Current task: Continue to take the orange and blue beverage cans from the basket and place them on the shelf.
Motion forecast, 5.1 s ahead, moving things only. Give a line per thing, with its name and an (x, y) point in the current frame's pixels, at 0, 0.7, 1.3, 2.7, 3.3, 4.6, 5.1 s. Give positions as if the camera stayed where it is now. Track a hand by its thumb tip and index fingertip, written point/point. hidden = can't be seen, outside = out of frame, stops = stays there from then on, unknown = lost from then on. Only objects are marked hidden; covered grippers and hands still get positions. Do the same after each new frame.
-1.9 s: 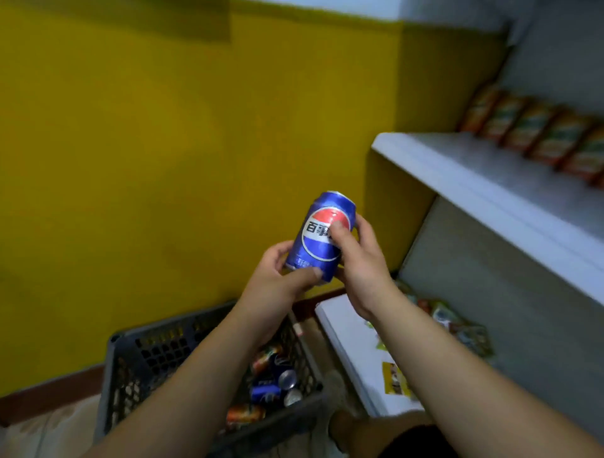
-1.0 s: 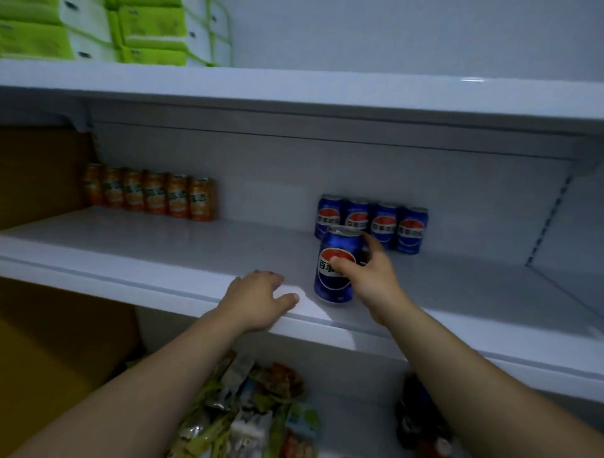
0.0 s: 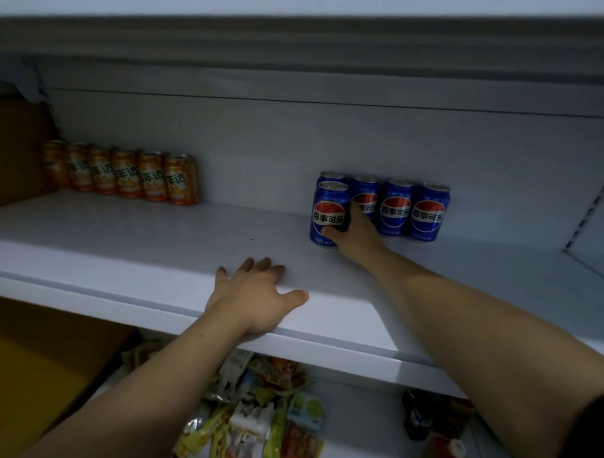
orange Mirinda can: hidden hidden hidden outside outside outside (210, 252)
left hand: (305, 287)/(287, 260) (301, 283)/(287, 257) (111, 377)/(102, 316) outside outside outside (164, 288)/(151, 265)
right hand: (322, 228)/(339, 200) (322, 226)/(339, 204) (146, 255)/(184, 204) outside outside outside (190, 251)/(221, 208)

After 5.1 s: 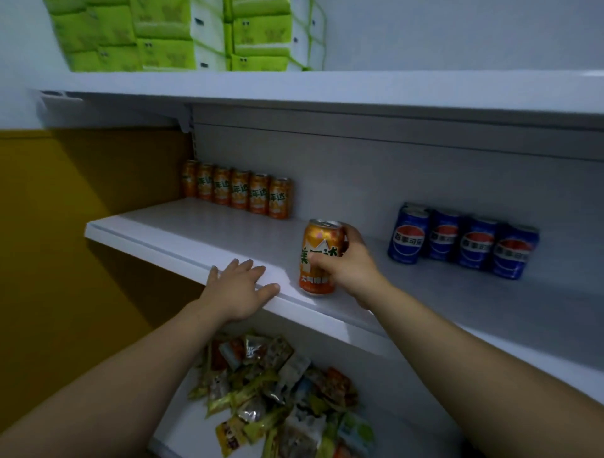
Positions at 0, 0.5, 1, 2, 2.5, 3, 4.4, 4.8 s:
orange Mirinda can: (321, 257) (279, 226) (217, 205) (178, 185) (175, 181) stops
left hand: (277, 281)/(263, 263) (235, 253)/(228, 239) (170, 229)/(164, 220) (166, 228)/(166, 217) (169, 229)/(165, 217) (153, 242)/(141, 228) outside outside
right hand: (307, 254)/(329, 224) (265, 229)/(284, 202) (206, 206)/(223, 184) (166, 190)/(192, 165) (169, 187)/(193, 165) (166, 211)/(181, 198) outside outside

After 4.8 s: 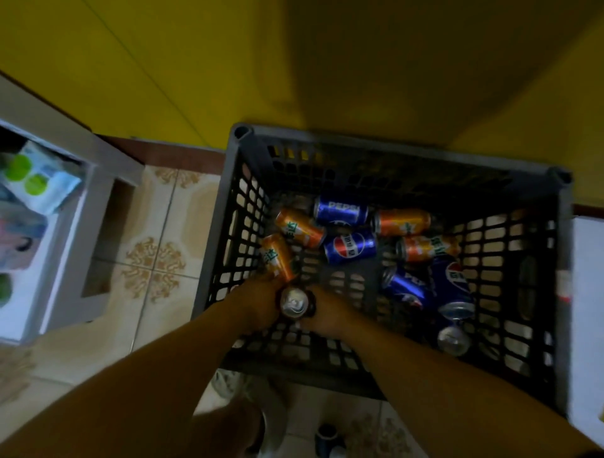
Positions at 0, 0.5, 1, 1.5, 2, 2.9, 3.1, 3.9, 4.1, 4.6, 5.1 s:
orange Mirinda can: (295, 302) (325, 294) hidden hidden hidden hidden hidden hidden hidden hidden hidden
left hand: (291, 302)/(294, 278) (310, 327)/(318, 279) unknown
right hand: (294, 324)/(300, 290) (314, 299)/(327, 273) unknown

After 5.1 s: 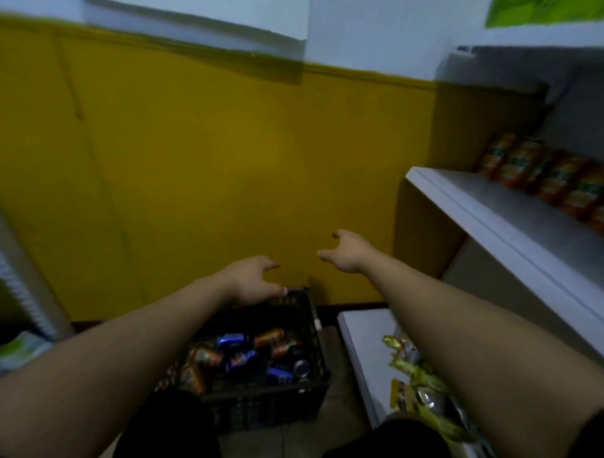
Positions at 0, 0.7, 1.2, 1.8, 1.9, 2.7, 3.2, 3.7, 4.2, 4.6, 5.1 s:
blue Pepsi can: (241, 360) (241, 360) (240, 354) (247, 336) (250, 324) (392, 256) outside outside outside outside outside
left hand: (289, 290)/(278, 261) (231, 349)/(225, 349) (234, 363)/(232, 354) (238, 338)/(234, 331) (240, 322)/(235, 318) (404, 236)/(399, 212) outside outside outside outside outside
right hand: (317, 249)/(336, 230) (263, 320)/(270, 318) (245, 353)/(249, 351) (255, 330)/(266, 330) (257, 319)/(268, 318) (379, 273)/(397, 250) outside outside outside outside outside

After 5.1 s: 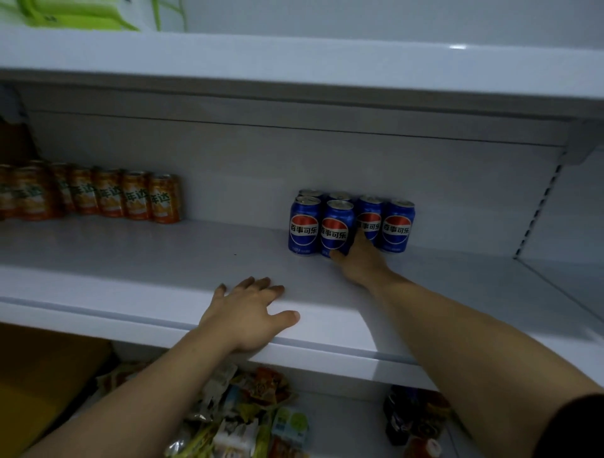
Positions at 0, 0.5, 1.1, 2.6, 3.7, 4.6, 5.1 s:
blue Pepsi can: outside outside outside outside outside (308, 276) (356, 258)
left hand: (296, 308)/(285, 279) (157, 364)/(144, 313) unknown
right hand: (326, 250)/(352, 228) (215, 274)/(243, 239) outside outside outside (290, 290)/(318, 242) (342, 270)/(370, 226)

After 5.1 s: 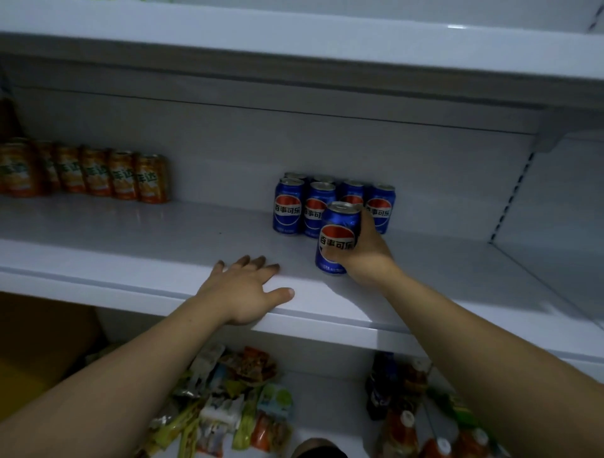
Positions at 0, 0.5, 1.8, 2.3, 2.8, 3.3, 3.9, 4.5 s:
blue Pepsi can: (338, 238) (352, 217) hidden hidden hidden hidden hidden hidden
left hand: (291, 287)/(281, 260) (291, 286)/(280, 259) outside outside outside outside outside outside
right hand: (321, 246)/(349, 205) (337, 224)/(367, 203) outside outside outside outside outside outside

